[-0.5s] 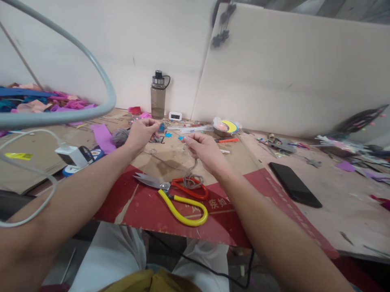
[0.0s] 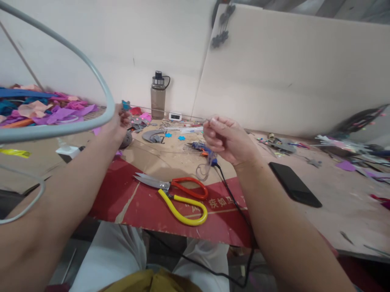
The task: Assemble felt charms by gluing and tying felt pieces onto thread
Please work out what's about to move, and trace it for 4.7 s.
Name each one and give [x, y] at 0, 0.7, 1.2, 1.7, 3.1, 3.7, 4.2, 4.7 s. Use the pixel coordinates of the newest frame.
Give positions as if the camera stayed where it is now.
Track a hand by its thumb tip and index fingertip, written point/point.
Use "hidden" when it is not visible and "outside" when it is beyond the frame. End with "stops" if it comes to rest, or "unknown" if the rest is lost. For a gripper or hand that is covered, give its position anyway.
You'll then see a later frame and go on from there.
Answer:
teal felt flower charm: [126, 105] [162, 119] [159, 122] [162, 127] [165, 127] stops
blue hot glue gun: [205, 151] [206, 149] [210, 137] [195, 125] [191, 128] stops
gray yarn thread: [204, 165] [191, 175] [189, 175] [185, 172] [179, 169] stops
left hand: [127, 103]/[122, 108] [159, 116]/[157, 119] [159, 120]/[155, 124] [161, 124]/[157, 127] [163, 125]/[161, 128] stops
right hand: [208, 117]/[207, 126] [205, 151]/[214, 157] [203, 143]/[207, 143] [189, 136]/[187, 134] [186, 140]/[187, 138] [185, 140]/[185, 135] stops

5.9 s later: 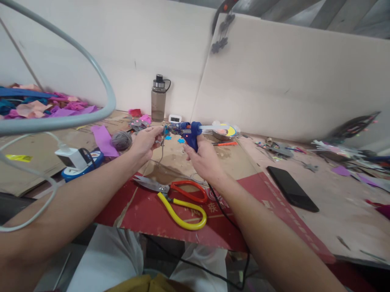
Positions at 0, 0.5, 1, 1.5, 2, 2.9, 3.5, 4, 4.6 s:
teal felt flower charm: [166, 131] [161, 128] [169, 130] [172, 132] [170, 132] [173, 135] [176, 136] [177, 137] [182, 139]
blue hot glue gun: [190, 131] [201, 129] [206, 150] [212, 154] stops
gray yarn thread: [180, 173] [183, 174] [187, 176] [180, 172] [180, 166] [182, 168] [183, 169] [184, 170] [188, 170]
left hand: [164, 128]/[162, 131] [160, 126]/[157, 129] [166, 126]/[165, 130] [168, 131]/[168, 132] [169, 130]/[167, 134] [173, 132]/[172, 135] [176, 133]/[174, 136] [177, 134]/[175, 137] [179, 135]/[180, 139]
right hand: [186, 144]/[184, 134] [194, 138]/[193, 138] [205, 145]/[209, 148] [172, 140]/[180, 133] [174, 134]/[175, 138] [178, 136]/[179, 139] [181, 137]/[181, 140] [181, 136]/[183, 140] [186, 138]/[184, 140]

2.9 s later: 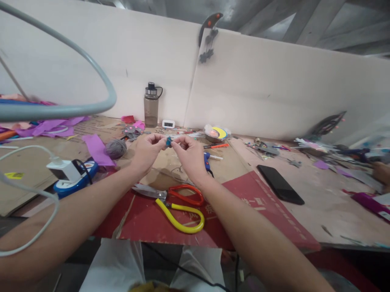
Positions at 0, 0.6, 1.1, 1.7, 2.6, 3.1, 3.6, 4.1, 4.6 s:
teal felt flower charm: [169, 142] [171, 143] [172, 144] [177, 145] [176, 148] [176, 148] [174, 148] [169, 144] [170, 144]
left hand: [168, 139]/[167, 142] [171, 140]/[170, 143] [172, 141]/[171, 143] [174, 142]/[175, 145] [174, 141]/[176, 146] [171, 139]/[172, 144] [176, 147]/[174, 149] [172, 144]/[167, 148] [171, 146]/[168, 148]
right hand: [173, 142]/[174, 145] [176, 143]/[177, 146] [176, 142]/[178, 145] [181, 144]/[179, 146] [180, 146]/[179, 148] [180, 146]/[179, 149] [177, 146]/[176, 150] [175, 147]/[176, 148] [176, 143]/[174, 153]

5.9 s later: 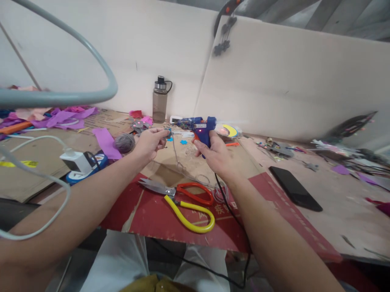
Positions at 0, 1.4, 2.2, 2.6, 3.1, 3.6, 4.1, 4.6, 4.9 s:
teal felt flower charm: [169, 132] [170, 132] [177, 136] [176, 135] [182, 141] [183, 142] stops
blue hot glue gun: [202, 128] [197, 131] [206, 150] [211, 156] hidden hidden hidden hidden hidden
gray yarn thread: [186, 172] [187, 172] [189, 175] [189, 175] [196, 176] [197, 176] [198, 176] [201, 176] [204, 179]
left hand: [171, 132]/[165, 133] [172, 133]/[167, 134] [179, 135]/[173, 138] [179, 135]/[175, 138] [185, 140]/[182, 140] [185, 140]/[181, 140] [187, 143]/[185, 143] [187, 140]/[182, 142] [189, 142]/[186, 142]
right hand: [196, 140]/[197, 137] [193, 144]/[190, 131] [205, 148]/[211, 151] [175, 148]/[184, 139] [189, 138]/[186, 143] [190, 138]/[188, 143] [189, 139]/[187, 143] [193, 137]/[191, 140] [192, 137]/[191, 145]

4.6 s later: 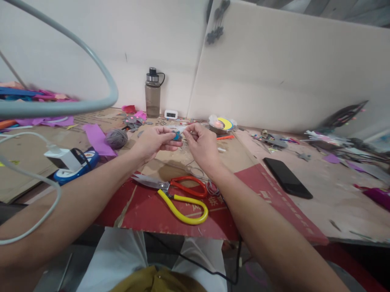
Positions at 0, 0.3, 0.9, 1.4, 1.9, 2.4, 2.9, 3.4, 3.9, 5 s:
left hand: [179, 134]/[174, 136] [181, 135]/[179, 136] [185, 139]/[184, 139] [182, 135]/[179, 138] [181, 134]/[178, 136] [183, 134]/[183, 135] stops
right hand: [185, 131]/[184, 134] [184, 131]/[184, 139] [182, 131]/[184, 142] [182, 126]/[182, 140] [183, 132]/[182, 137] [185, 128]/[184, 138] [183, 128]/[184, 140] [183, 127]/[183, 139] [182, 127]/[182, 140] [184, 131]/[183, 133]

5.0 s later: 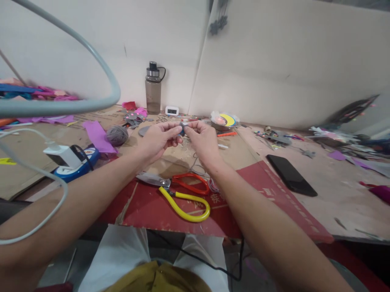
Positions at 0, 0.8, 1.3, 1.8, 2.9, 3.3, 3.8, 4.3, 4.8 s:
teal felt flower charm: [182, 130] [179, 137] [171, 131] [137, 109] [155, 117] [149, 119] [160, 120] [164, 122] [166, 122]
blue hot glue gun: hidden hidden hidden [205, 142] [203, 144] [203, 136] [211, 108] [197, 123] [195, 127]
gray yarn thread: [199, 168] [200, 169] [199, 167] [183, 166] [179, 164] [178, 165] [182, 170] [176, 164] [175, 163]
left hand: [185, 129]/[183, 130] [180, 128]/[178, 135] [174, 127]/[171, 131] [134, 106]/[135, 106] [152, 116]/[151, 118] [150, 114]/[148, 120] [161, 116]/[156, 122] [162, 120]/[160, 122] [165, 119]/[163, 122]
right hand: [185, 127]/[184, 129] [182, 135]/[183, 138] [180, 134]/[181, 138] [211, 102]/[204, 109] [205, 151]/[208, 151] [209, 144]/[210, 139] [208, 114]/[206, 112] [195, 130]/[192, 132] [191, 134]/[190, 133]

